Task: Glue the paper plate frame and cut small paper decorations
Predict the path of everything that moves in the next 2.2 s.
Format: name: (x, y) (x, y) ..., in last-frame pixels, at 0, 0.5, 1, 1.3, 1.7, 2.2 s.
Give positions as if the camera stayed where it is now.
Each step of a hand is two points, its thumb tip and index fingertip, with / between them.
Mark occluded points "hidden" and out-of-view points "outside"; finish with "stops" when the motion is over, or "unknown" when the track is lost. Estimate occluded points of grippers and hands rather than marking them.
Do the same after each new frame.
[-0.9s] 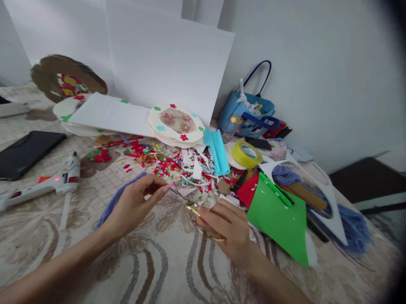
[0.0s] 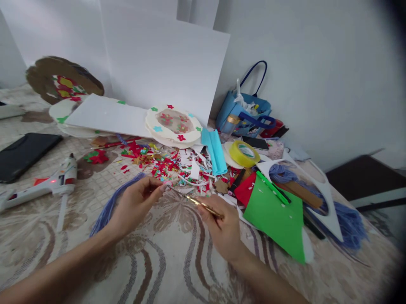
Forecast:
gold-handled scissors: (197, 203) (184, 216) (190, 207) (188, 210) (185, 216) (191, 205)
left hand: (167, 187)/(164, 189) (166, 191)/(163, 191) (165, 187)/(161, 191) (164, 187)/(159, 195) (167, 193)/(161, 199) (166, 191)/(163, 196)
right hand: (200, 207)/(194, 204) (188, 223)/(186, 221) (196, 214)/(191, 210) (193, 218)/(189, 214) (188, 226)/(187, 222) (199, 213)/(193, 208)

